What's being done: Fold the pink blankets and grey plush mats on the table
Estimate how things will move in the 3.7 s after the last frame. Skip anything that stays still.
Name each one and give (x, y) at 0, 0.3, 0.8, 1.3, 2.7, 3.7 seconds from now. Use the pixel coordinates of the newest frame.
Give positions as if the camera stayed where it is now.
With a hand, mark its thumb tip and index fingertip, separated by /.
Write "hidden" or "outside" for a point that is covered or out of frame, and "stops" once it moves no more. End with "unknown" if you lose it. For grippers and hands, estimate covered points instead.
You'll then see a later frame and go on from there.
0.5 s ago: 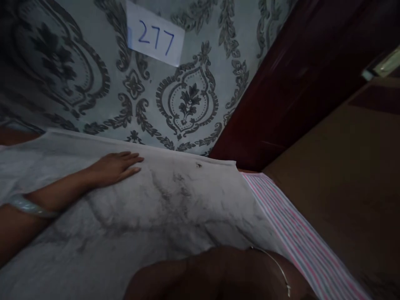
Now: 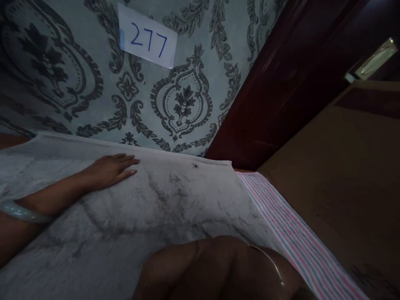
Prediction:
grey plush mat: (156, 229) (130, 231) (143, 237) (119, 280) outside outside
left hand: (135, 171)/(139, 161) (135, 172)/(138, 161) (122, 171)/(128, 161) outside unknown

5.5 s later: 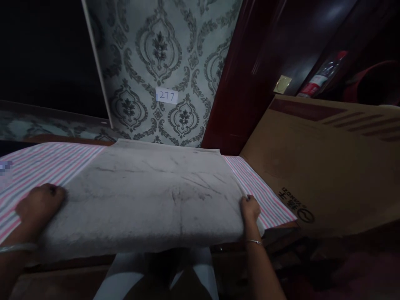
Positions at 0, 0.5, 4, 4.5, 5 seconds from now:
grey plush mat: (162, 190) (162, 192) (176, 194) (174, 194) (173, 196)

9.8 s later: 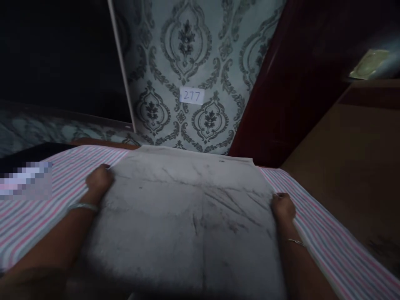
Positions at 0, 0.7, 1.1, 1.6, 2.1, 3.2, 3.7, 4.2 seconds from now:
left hand: (112, 171)/(109, 167) (108, 170)/(109, 168) (106, 170)/(107, 168) (106, 177)/(102, 176) (96, 183)/(93, 187) unknown
right hand: (275, 195)/(278, 196) (274, 196)/(277, 198) (277, 197)/(278, 198) (279, 203)/(282, 204) (293, 217)/(294, 220) (326, 260)/(326, 264) (329, 266)/(331, 268) (277, 248)/(278, 232)

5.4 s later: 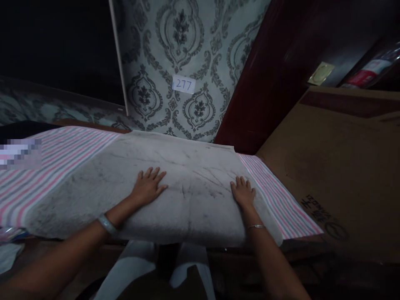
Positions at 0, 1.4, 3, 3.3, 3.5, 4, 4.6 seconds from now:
grey plush mat: (172, 182) (179, 183) (165, 185) (164, 182) (170, 180) stops
left hand: (164, 184)/(163, 172) (131, 134)/(127, 136) unknown
right hand: (232, 182)/(237, 177) (217, 158)/(219, 155) (223, 152)/(225, 150) (241, 167)/(242, 164) (238, 171)/(240, 167) (252, 200)/(255, 192) (184, 219)/(183, 202)

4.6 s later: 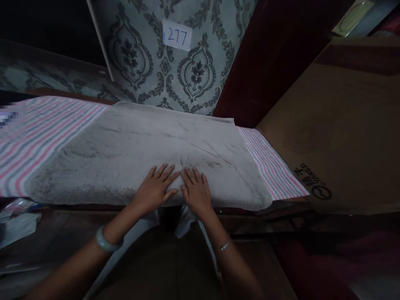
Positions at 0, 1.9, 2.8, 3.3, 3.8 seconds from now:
grey plush mat: (166, 154) (164, 156) (169, 144) (168, 142) (164, 142)
right hand: (182, 186)/(180, 172) (262, 208)/(258, 207) (250, 170)/(250, 169) (236, 172)/(232, 169) (235, 172)/(231, 169)

